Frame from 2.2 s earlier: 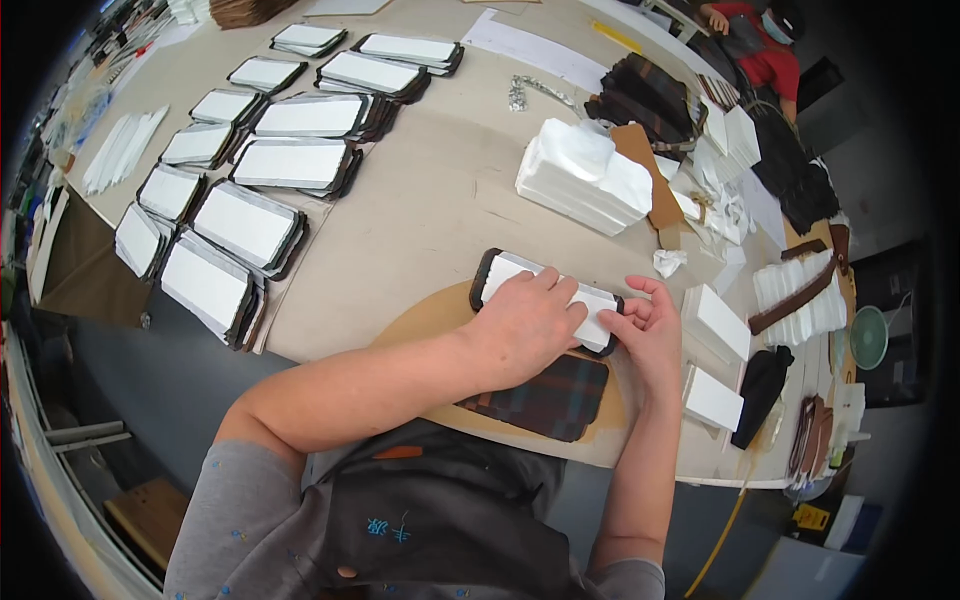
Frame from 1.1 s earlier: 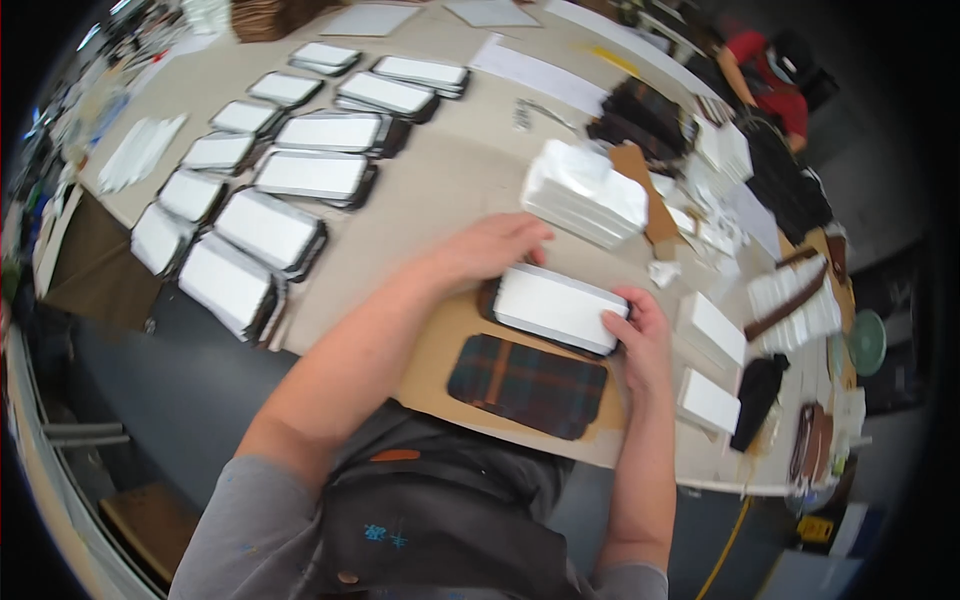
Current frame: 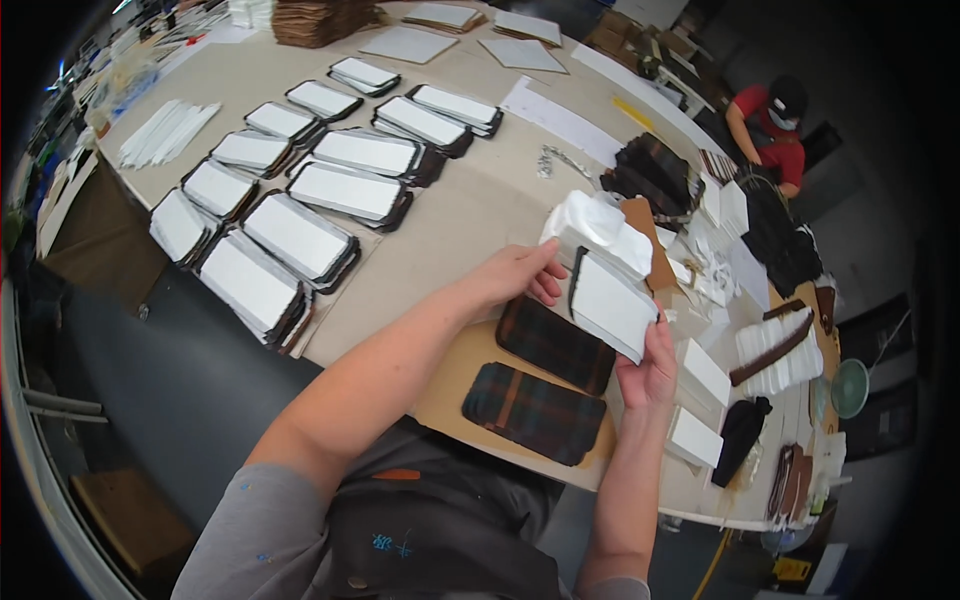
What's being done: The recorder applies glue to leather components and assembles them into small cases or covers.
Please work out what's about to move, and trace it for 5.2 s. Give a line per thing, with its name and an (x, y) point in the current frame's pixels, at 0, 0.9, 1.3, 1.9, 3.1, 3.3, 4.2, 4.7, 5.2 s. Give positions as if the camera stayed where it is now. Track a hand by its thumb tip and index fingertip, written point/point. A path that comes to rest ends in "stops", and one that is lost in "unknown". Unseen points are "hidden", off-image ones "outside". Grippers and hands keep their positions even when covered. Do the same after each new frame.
plaid panel with white lining: (612, 304) (574, 319) (562, 332) (599, 301) (261, 66) (257, 93) (299, 122) (286, 118) (286, 118)
left hand: (558, 243)/(563, 283) (534, 249)/(540, 266) (503, 212)/(500, 221) (562, 274)/(550, 272) (254, 78)/(253, 65) (240, 102)/(246, 95) (280, 113)/(293, 113) (375, 96)/(424, 104) (495, 300)/(570, 305)
right hand: (651, 328)/(652, 298) (622, 326)/(619, 307) (617, 327)/(614, 307) (628, 318)/(634, 302) (679, 339)/(668, 326) (677, 339)/(666, 327) (676, 339)/(666, 328) (659, 332)/(658, 346) (540, 381)/(567, 332)

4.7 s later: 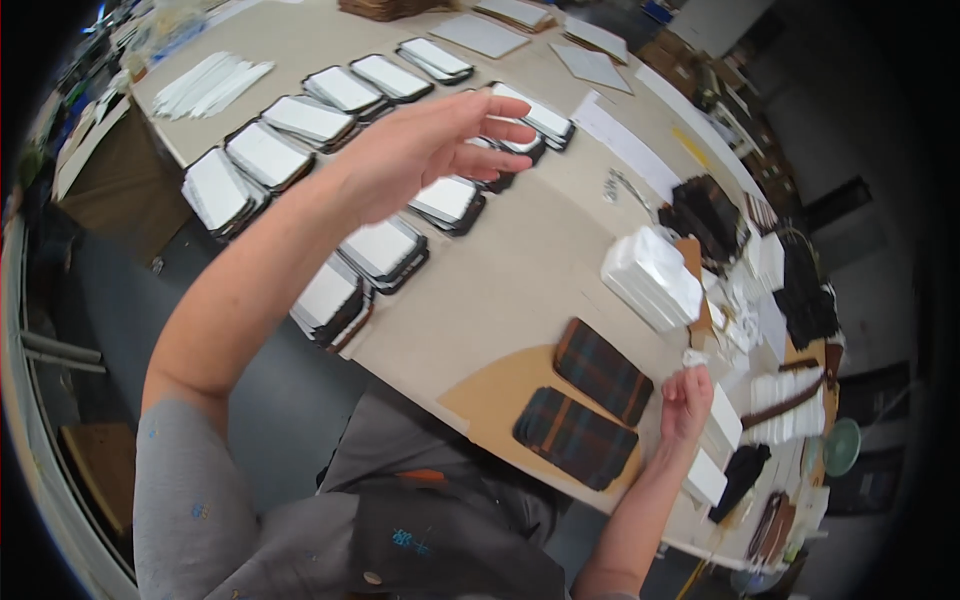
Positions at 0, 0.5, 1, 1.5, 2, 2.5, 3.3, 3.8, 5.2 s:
crumpled white tissue: (694, 357) (694, 357) (694, 357) (694, 357) (698, 353) (701, 349) (655, 424) (661, 423) hidden
left hand: (481, 90)/(521, 108) (567, 328)/(630, 340) (645, 376)/(657, 380) (682, 450)/(673, 406) (705, 360)/(712, 319) (699, 353)/(713, 328) (656, 414)/(658, 396) (643, 398)/(659, 382) (668, 520)/(716, 466)
right hand: (692, 370)/(689, 382) (590, 409)/(619, 363) (632, 456)/(649, 442) (638, 476)/(646, 469) (629, 466)/(639, 459) (628, 466)/(638, 459) (652, 431)/(667, 415) (661, 439)/(676, 418) (689, 472)/(688, 433)

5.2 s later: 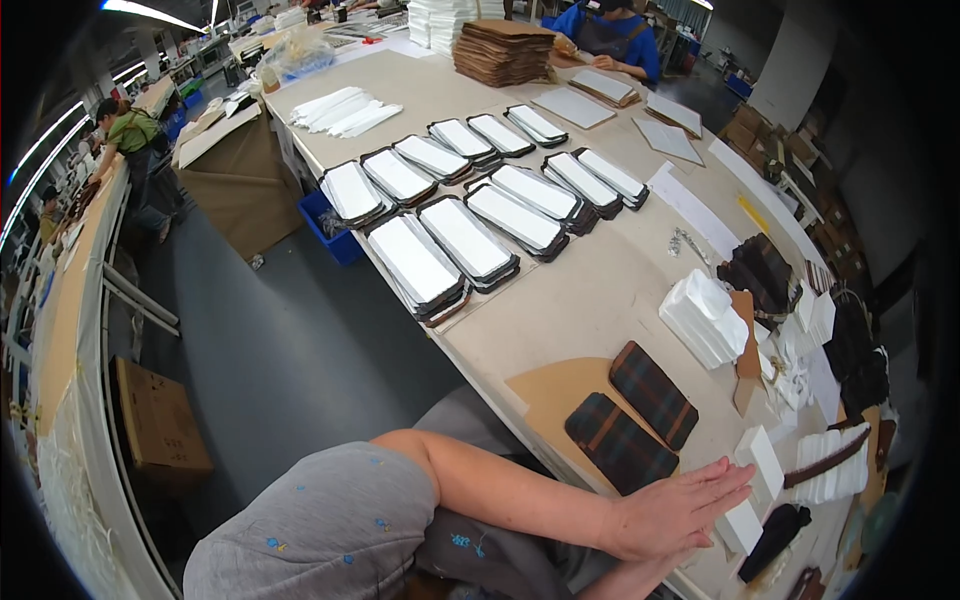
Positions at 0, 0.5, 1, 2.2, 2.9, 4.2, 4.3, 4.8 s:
crumpled white tissue: hidden hidden hidden (718, 475) (691, 443) (736, 419) stops
left hand: (695, 547)/(748, 484) (699, 540)/(744, 493) (719, 543)/(751, 511) (687, 405)/(724, 409) (682, 426)/(701, 409) (643, 352)/(654, 324) (614, 325)/(623, 305) (599, 380)/(649, 336)
right hand: (723, 509)/(727, 470) (745, 489)/(744, 455) (763, 487)/(760, 456) (728, 483)/(744, 452) (697, 447)/(699, 424) (725, 427)/(724, 425) (709, 425)/(708, 424) (678, 420)/(689, 396)

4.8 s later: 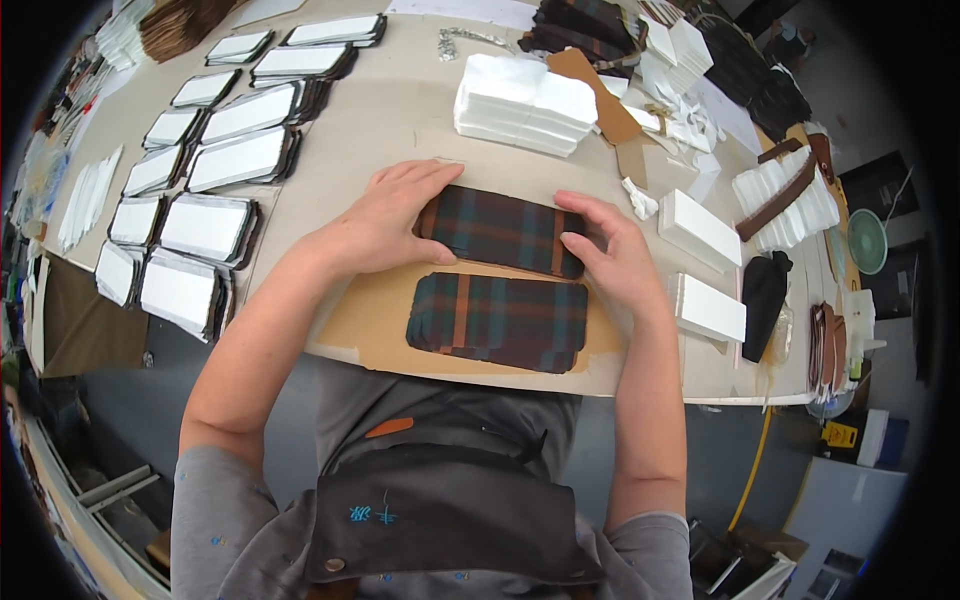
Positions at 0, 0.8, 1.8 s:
left hand: (437, 250)/(462, 165) (447, 357)/(465, 283) (444, 357)/(463, 300)
right hand: (566, 236)/(562, 201) (576, 305)/(590, 307) (562, 327)/(584, 338)

